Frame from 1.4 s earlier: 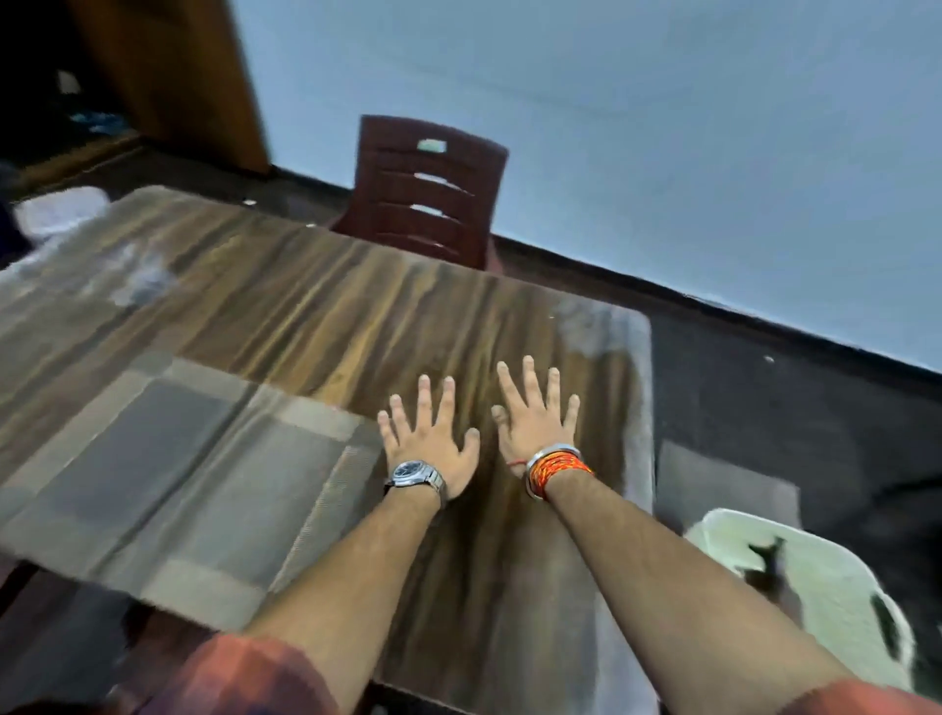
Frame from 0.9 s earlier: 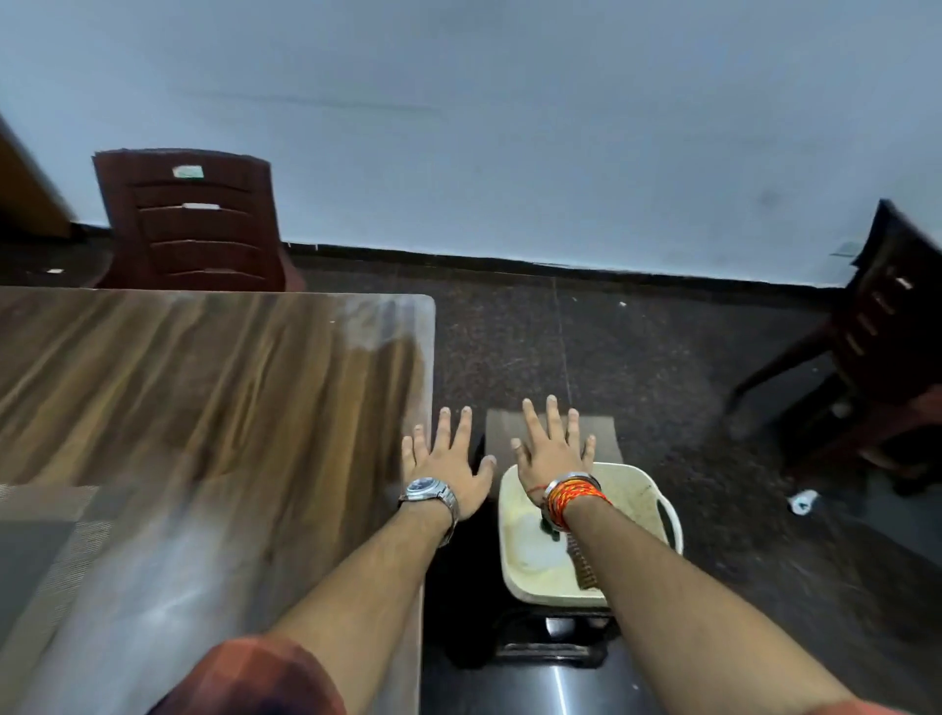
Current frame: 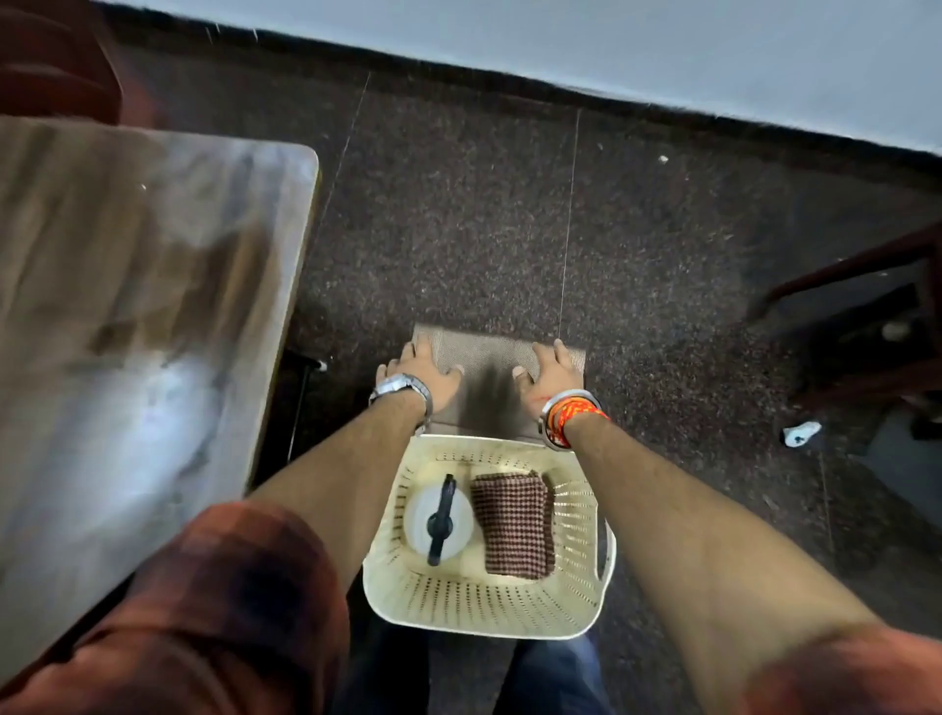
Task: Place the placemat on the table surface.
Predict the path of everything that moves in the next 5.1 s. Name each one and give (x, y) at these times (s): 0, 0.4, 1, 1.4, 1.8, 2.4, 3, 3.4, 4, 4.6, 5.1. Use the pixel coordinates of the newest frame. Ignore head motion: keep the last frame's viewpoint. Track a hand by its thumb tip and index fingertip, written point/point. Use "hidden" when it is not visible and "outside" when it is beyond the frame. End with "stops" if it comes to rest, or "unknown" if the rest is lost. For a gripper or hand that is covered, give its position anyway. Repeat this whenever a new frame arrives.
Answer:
grey-brown woven placemat: (489, 386) (490, 385) (533, 367) (583, 322) (613, 166) (383, 50) (161, 98) (33, 149) outside outside outside
left hand: (459, 363)/(418, 330) (463, 344)/(412, 324) (474, 316)/(457, 323) (539, 211)/(545, 212) (535, 0)/(541, 48) outside outside/(2, 146) outside outside outside outside
right hand: (518, 367)/(536, 343) (539, 364)/(552, 338) (592, 315)/(578, 303) (575, 264)/(558, 234) (577, 72)/(557, 59) (377, 4)/(395, 56) outside outside outside outside outside

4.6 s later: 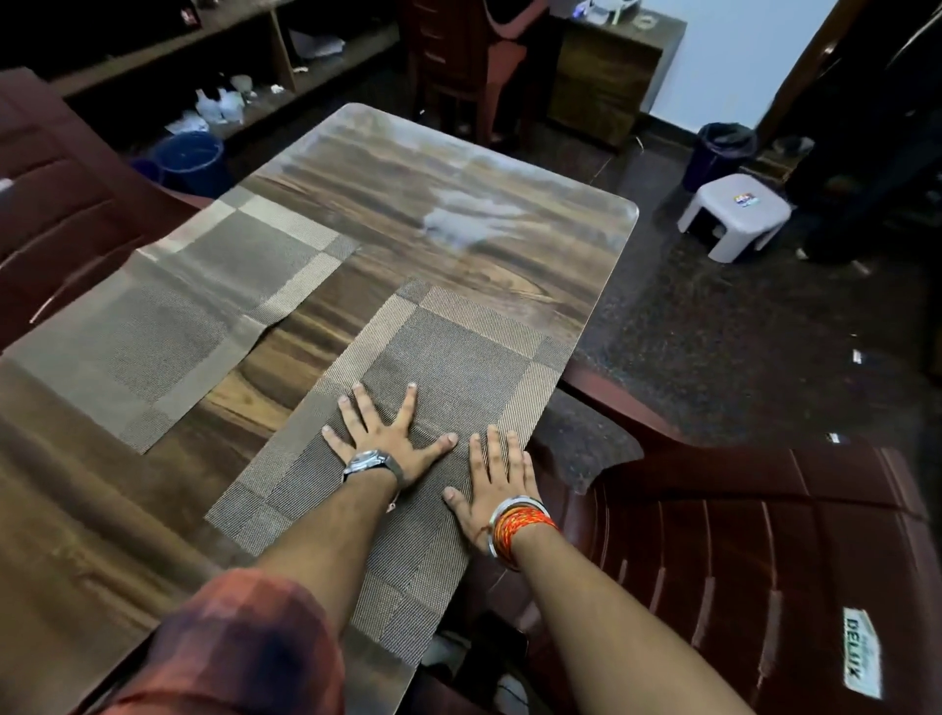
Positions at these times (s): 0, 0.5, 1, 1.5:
grey-brown woven placemat: (412, 450) (405, 455) (405, 449) (394, 473)
left hand: (456, 433)/(409, 382) (452, 442)/(402, 391) (452, 443)/(406, 388) (406, 446)/(357, 379)

